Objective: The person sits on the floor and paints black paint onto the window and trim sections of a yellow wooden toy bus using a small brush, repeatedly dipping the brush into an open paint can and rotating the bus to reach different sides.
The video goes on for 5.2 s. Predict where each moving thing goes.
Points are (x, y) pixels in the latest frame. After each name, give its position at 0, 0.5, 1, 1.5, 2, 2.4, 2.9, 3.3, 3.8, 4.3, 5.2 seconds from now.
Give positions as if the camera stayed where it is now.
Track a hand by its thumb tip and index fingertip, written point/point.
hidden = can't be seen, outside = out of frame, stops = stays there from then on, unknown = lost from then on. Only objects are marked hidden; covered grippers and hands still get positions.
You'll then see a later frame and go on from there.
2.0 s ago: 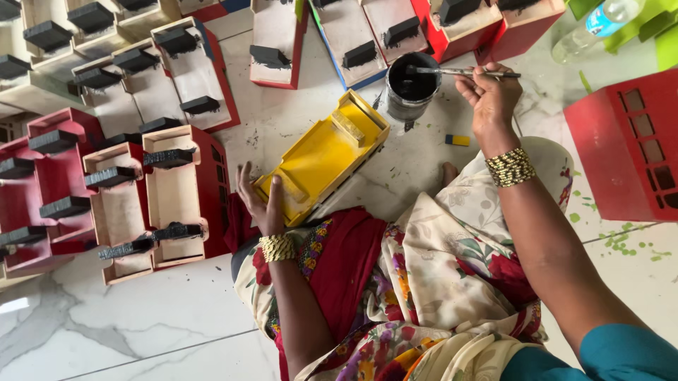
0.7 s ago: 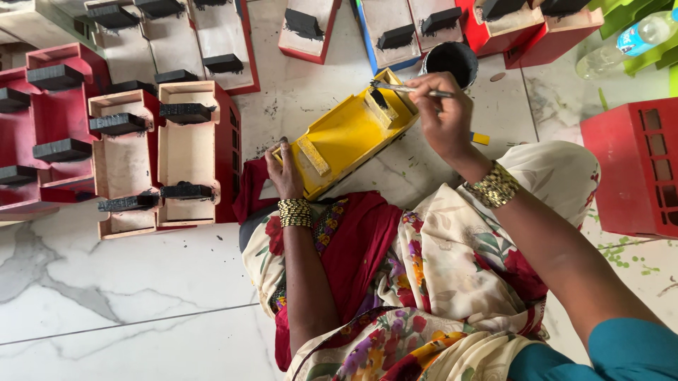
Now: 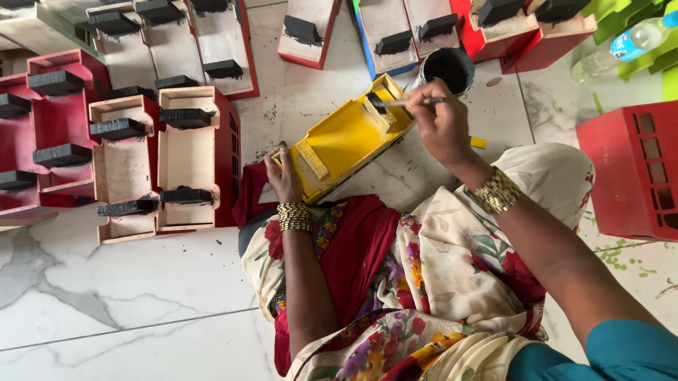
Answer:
yellow wooden toy bus: (339, 140) (339, 139) (341, 139) (345, 138) (343, 140) (343, 139) (339, 139) (338, 140) (330, 144) (316, 152) (296, 145)
small paintbrush: (411, 103) (415, 111) (418, 121) (433, 123) (408, 99) (397, 90) (404, 96) (425, 102) (474, 67) (434, 84) (456, 87)
left hand: (282, 147)/(283, 146) (281, 144)/(281, 144) (280, 145)/(281, 144) (283, 145)/(282, 145) (284, 145)/(284, 146) (283, 145)/(284, 144) (279, 145)/(281, 145) (276, 145)/(278, 145) (270, 145)/(250, 141) (322, 141)/(293, 124) (293, 129)/(279, 115)
right hand: (414, 100)/(417, 102) (419, 110)/(419, 111) (420, 120)/(422, 122) (439, 122)/(439, 122) (408, 96)/(408, 96) (402, 92)/(401, 91) (410, 95)/(410, 97) (431, 101)/(432, 104) (477, 67)/(486, 64) (429, 85)/(440, 83) (470, 85)/(472, 85)

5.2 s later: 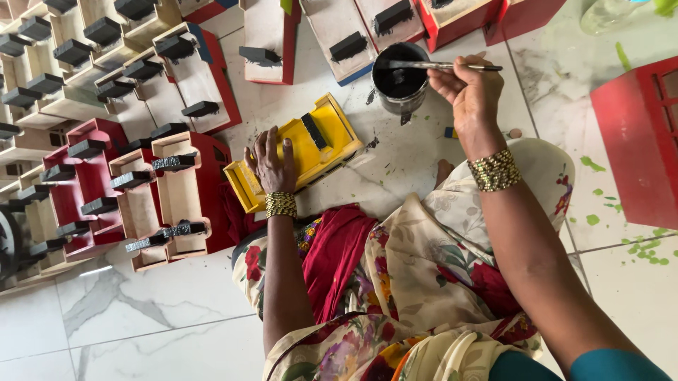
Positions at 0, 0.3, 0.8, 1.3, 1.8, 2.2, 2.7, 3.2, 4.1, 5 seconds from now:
small paintbrush: (443, 66) (371, 102) (370, 126) (363, 126) (365, 139) (366, 142) (361, 130) (351, 118) (345, 118) (425, 72)
left hand: (287, 140)/(274, 128) (284, 147)/(271, 133) (279, 153)/(267, 139) (278, 156)/(267, 141) (277, 156)/(266, 142) (276, 156)/(265, 141) (276, 155)/(265, 141) (275, 156)/(265, 141) (277, 156)/(264, 141) (286, 152)/(269, 139)
right hand: (458, 60)/(462, 59) (382, 96)/(387, 93) (378, 121)/(381, 119) (369, 122)/(373, 121) (373, 136)/(376, 134) (370, 138)/(373, 134) (363, 130)/(368, 125) (351, 114)/(354, 115) (344, 113)/(350, 113) (428, 71)/(435, 72)

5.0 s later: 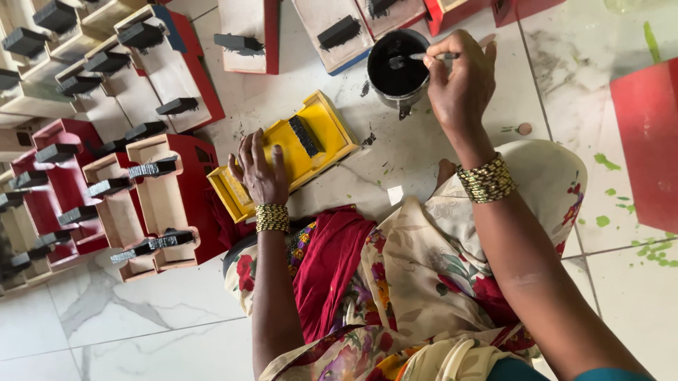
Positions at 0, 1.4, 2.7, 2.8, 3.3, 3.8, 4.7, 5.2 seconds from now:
small paintbrush: (426, 57) (451, 58) (350, 111) (347, 115) (340, 114) (338, 111) (351, 130) (352, 139)
left hand: (275, 145)/(257, 130) (328, 160)/(270, 109) (322, 172)/(255, 127) (321, 172)/(255, 128) (318, 177)/(251, 132) stops
right hand: (429, 55)/(437, 57) (463, 53)/(472, 49) (356, 115)/(360, 112) (353, 116)/(357, 113) (344, 114)/(347, 112) (341, 112)/(345, 108) (351, 129)/(357, 127) (352, 132)/(360, 131)

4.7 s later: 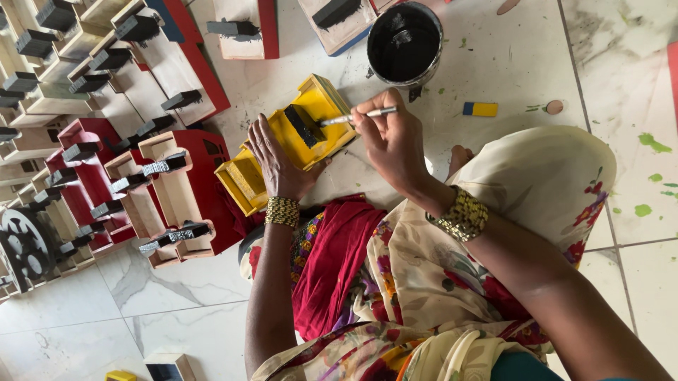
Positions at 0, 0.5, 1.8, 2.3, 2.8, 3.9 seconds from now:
small paintbrush: (357, 116) (359, 125) (337, 102) (344, 93) (338, 93) (352, 110)
right hand: (356, 115)/(363, 112) (359, 118)/(367, 116) (337, 98)/(343, 95) (344, 93)/(349, 94) (339, 95)/(343, 92) (351, 98)/(360, 96)

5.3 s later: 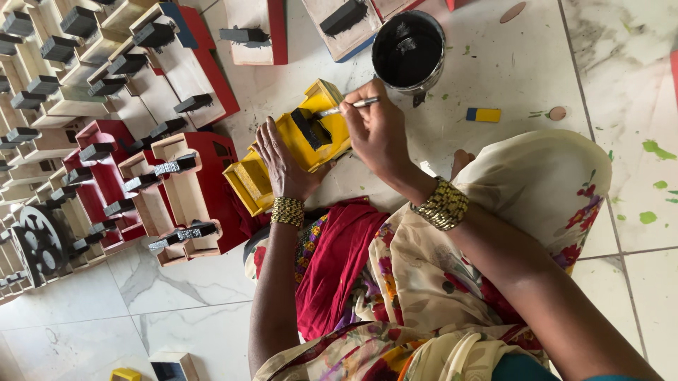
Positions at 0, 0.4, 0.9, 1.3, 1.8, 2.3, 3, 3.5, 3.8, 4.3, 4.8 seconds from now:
yellow wooden toy bus: (291, 147) (292, 147) (294, 146) (294, 145) (297, 125) (309, 127) (313, 127) stops
small paintbrush: (346, 107) (353, 115) (365, 118) (363, 115) (385, 88) (394, 96) (380, 87) (372, 89) (376, 88) (373, 85) (367, 89)
left hand: (333, 163)/(267, 120) (334, 163)/(268, 120) (335, 161)/(269, 117) (335, 159)/(269, 117) (337, 115)/(252, 103) (337, 155)/(269, 108) (343, 148)/(273, 113) stops
right hand: (342, 105)/(350, 102) (347, 110)/(358, 108) (369, 109)/(378, 105) (364, 109)/(374, 105) (389, 83)/(397, 78) (398, 91)/(404, 87) (381, 81)/(388, 78) (373, 82)/(379, 80) (378, 83)/(384, 79) (373, 80)/(380, 77) (364, 83)/(373, 80)

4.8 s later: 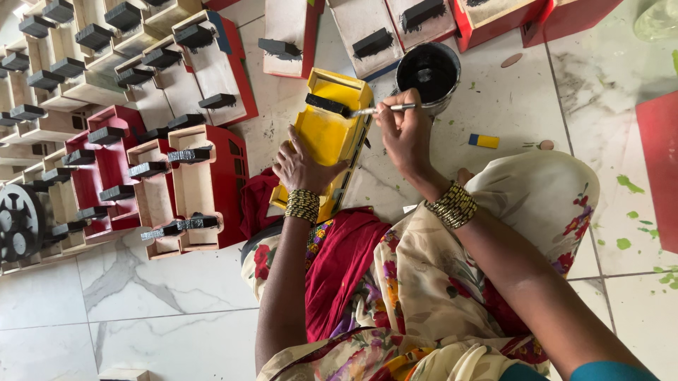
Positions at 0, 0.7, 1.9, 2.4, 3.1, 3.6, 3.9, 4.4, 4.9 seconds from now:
small paintbrush: (381, 110) (386, 107) (383, 104) (383, 104) (378, 114) (421, 88) (387, 107) (413, 92) (438, 65)
left hand: (347, 167)/(287, 124) (346, 168)/(287, 126) (346, 167)/(287, 125) (345, 168)/(286, 126) (348, 167)/(288, 125) (346, 166)/(288, 124) (346, 166)/(285, 124) (348, 164)/(288, 123) (347, 137)/(287, 111)
right hand: (380, 105)/(388, 103) (385, 103)/(392, 101) (385, 97)/(390, 97) (382, 100)/(388, 99) (375, 118)/(381, 114) (420, 87)/(426, 84) (387, 106)/(392, 106) (416, 90)/(421, 87) (449, 61)/(456, 55)

